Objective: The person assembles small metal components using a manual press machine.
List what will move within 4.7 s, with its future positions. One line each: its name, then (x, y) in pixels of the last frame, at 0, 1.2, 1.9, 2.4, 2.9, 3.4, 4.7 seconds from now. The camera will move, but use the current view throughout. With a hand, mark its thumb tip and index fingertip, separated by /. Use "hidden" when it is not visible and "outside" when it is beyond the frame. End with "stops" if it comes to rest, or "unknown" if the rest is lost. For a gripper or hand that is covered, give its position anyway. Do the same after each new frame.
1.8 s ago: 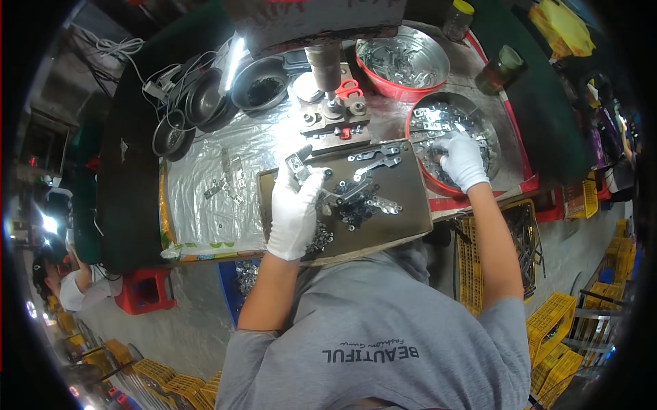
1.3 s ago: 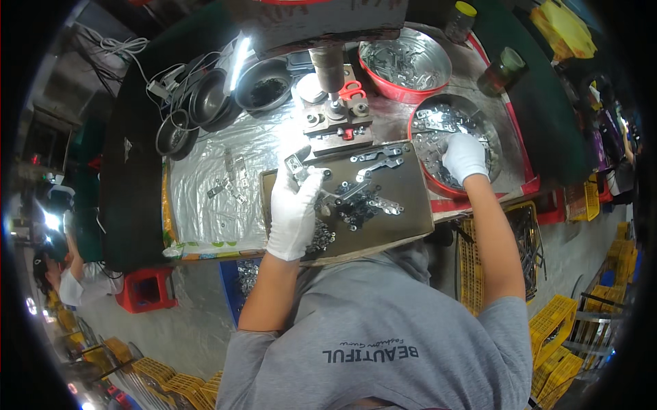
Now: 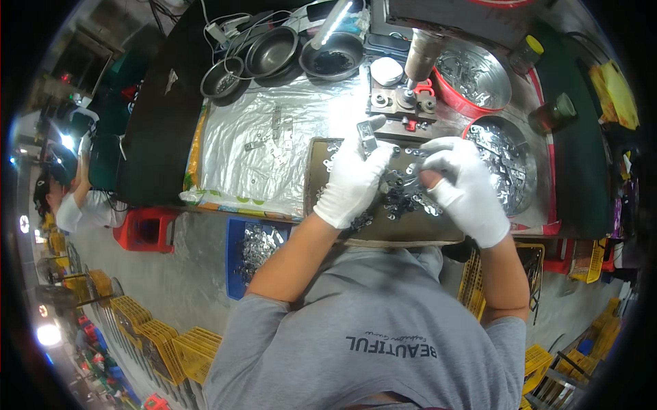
metal hinge bracket: (366, 136) (378, 142) (380, 147) (385, 148) (392, 132) (403, 106) (398, 94)
short metal link arm: (416, 169) (402, 169) (402, 163) (406, 166) (415, 138) (423, 117) (418, 90)
left hand: (389, 147)/(381, 122) (396, 156)/(391, 132) (398, 161)/(394, 134) (403, 165)/(400, 136) (391, 107)/(388, 84) (401, 89)/(404, 74) (391, 65)/(391, 74)
right hand: (426, 178)/(427, 170) (408, 179)/(416, 176) (408, 187)/(415, 184) (409, 193)/(417, 188) (491, 152)/(500, 148) (523, 187)/(528, 190) (520, 185)/(525, 190)

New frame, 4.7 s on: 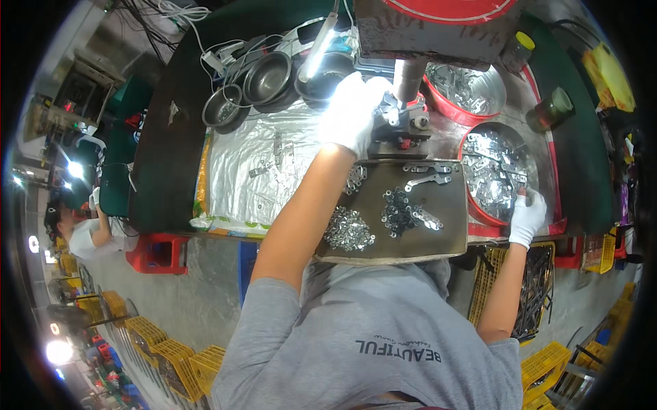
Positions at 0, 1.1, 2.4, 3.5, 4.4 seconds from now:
metal hinge bracket: (390, 113) (391, 112) (306, 189) stops
short metal link arm: (410, 107) (414, 105) (341, 213) (348, 205) (354, 198)
left hand: (380, 85)/(382, 93) (383, 98)/(384, 95) (333, 211)/(334, 204) (341, 208)/(339, 201) (338, 199)/(349, 193)
right hand: (521, 188)/(527, 192) (521, 186)/(527, 190) (389, 203)/(385, 201) (382, 201)/(380, 195) (441, 185)/(441, 178)

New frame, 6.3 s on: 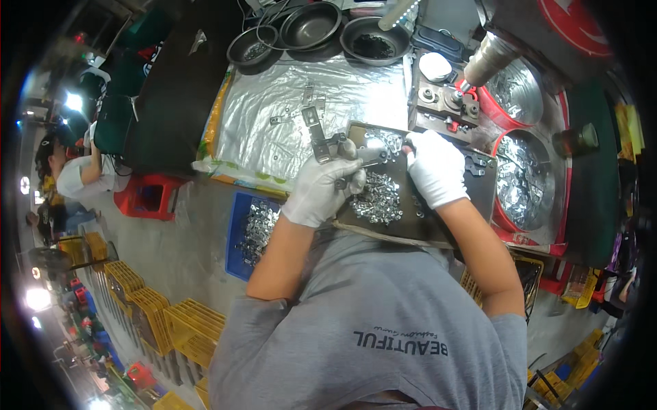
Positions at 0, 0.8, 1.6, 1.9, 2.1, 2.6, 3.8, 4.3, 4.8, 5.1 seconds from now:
metal hinge bracket: (319, 141) (322, 142) (355, 121) (395, 80) (410, 65) (406, 58) (315, 136) (339, 145) (340, 144) (345, 143)
short metal link arm: (373, 160) (374, 161) (405, 151) (439, 121) (446, 102) (443, 91) (375, 152) (393, 173) (401, 166) (404, 163)
left hand: (353, 161)/(350, 154) (355, 161)/(352, 153) (384, 148)/(390, 147) (422, 104)/(431, 104) (431, 80)/(438, 84) (428, 67)/(437, 70) (357, 157)/(352, 146) (379, 175)/(369, 167) (387, 174)/(374, 170) (387, 164)/(373, 164)
right hand: (407, 151)/(412, 147) (407, 146)/(411, 140) (424, 151)/(427, 156) (453, 129)/(447, 138) (462, 114)/(457, 126) (459, 98)/(454, 106) (405, 188)/(401, 184) (417, 166)/(414, 167) (444, 172)/(437, 169) (461, 193)/(461, 187)

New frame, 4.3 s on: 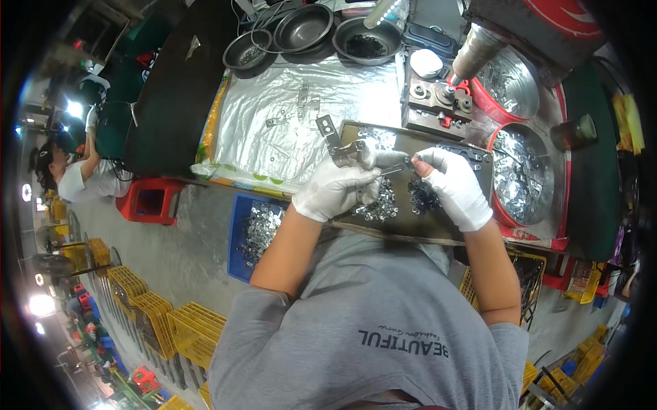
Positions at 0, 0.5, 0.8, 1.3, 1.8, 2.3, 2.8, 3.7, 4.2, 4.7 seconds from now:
metal hinge bracket: (334, 143) (335, 142) (339, 141) (353, 144) (362, 144) (349, 142) (345, 142) (349, 139) (354, 134) (401, 99)
short metal link arm: (388, 170) (395, 163) (399, 160) (407, 168) (418, 167) (406, 162) (405, 161) (411, 151) (418, 144) (428, 112)
long flat metal plate: hidden hidden hidden hidden hidden hidden hidden (516, 128) (432, 149) (442, 123)
left hand: (374, 172)/(363, 164) (382, 171)/(369, 168) (381, 161)/(367, 162) (392, 164)/(407, 154) (405, 174)/(393, 166) (390, 167)/(382, 165) (387, 166)/(379, 159) (399, 161)/(389, 159) (407, 158)/(421, 136) (419, 124)/(427, 98)
right hand: (412, 163)/(410, 164) (440, 168)/(433, 165) (458, 189)/(458, 184) (446, 178)/(449, 172) (442, 176)/(441, 167) (531, 167)/(530, 157) (531, 173)/(534, 169) (510, 134)/(511, 129) (433, 150)/(431, 168) (441, 116)/(435, 127)

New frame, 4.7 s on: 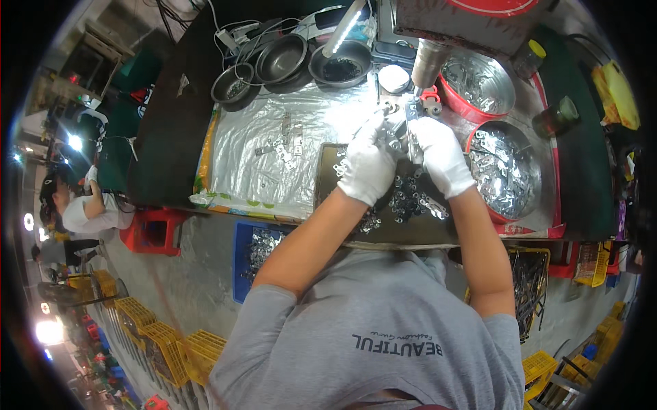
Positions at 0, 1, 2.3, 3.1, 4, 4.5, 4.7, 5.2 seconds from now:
metal hinge bracket: (372, 117) (372, 97) hidden hidden hidden hidden hidden hidden
metal hinge bracket: (264, 151) (264, 151) hidden (311, 161) (310, 147) (328, 161) (343, 156) (342, 159)
left hand: (392, 137)/(396, 112) (388, 103)/(388, 93) (289, 158)/(272, 147) (302, 148)/(307, 133) (333, 160)/(319, 136) (333, 170)/(321, 143) (345, 167)/(330, 134) (353, 167)/(344, 141)
right hand: (411, 126)/(408, 138) (415, 116)/(407, 120) (379, 188)/(376, 184) (373, 172)/(368, 167) (322, 253)/(334, 244) (326, 280)/(333, 270) (302, 277)/(306, 263) (416, 186)/(413, 180)

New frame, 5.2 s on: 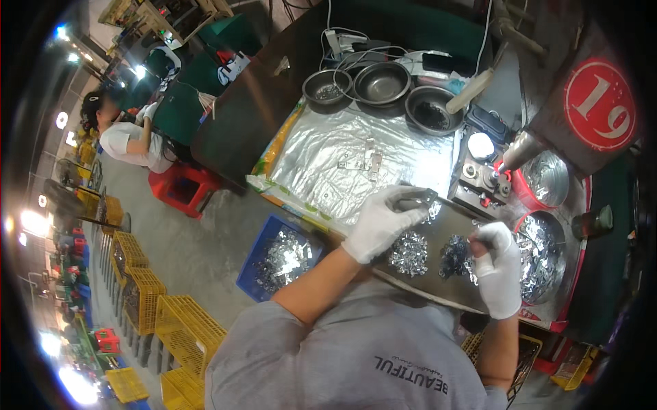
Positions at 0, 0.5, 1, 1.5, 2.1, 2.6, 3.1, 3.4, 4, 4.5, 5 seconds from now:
metal hinge bracket: (416, 203) (442, 214) (456, 221) (453, 222) (420, 190) (406, 187) (414, 190) (422, 191) (416, 192) (412, 193) (418, 205)
left hand: (425, 213)/(421, 187) (443, 232)/(444, 207) (448, 240)/(451, 213) (447, 234)/(449, 211) (427, 209)/(415, 171) (418, 203)/(407, 174) (425, 203)/(418, 179) (434, 209)/(427, 181) (431, 205)/(414, 176) (428, 211)/(413, 180) (428, 226)/(419, 190)
right hand: (471, 248)/(472, 243) (459, 234)/(461, 230) (453, 233)/(464, 210) (449, 237)/(453, 215) (431, 243)/(427, 244) (427, 243)/(426, 244) (433, 234)/(433, 230) (435, 226)/(426, 230) (440, 236)/(433, 233) (451, 251)/(450, 250) (444, 251)/(445, 250)

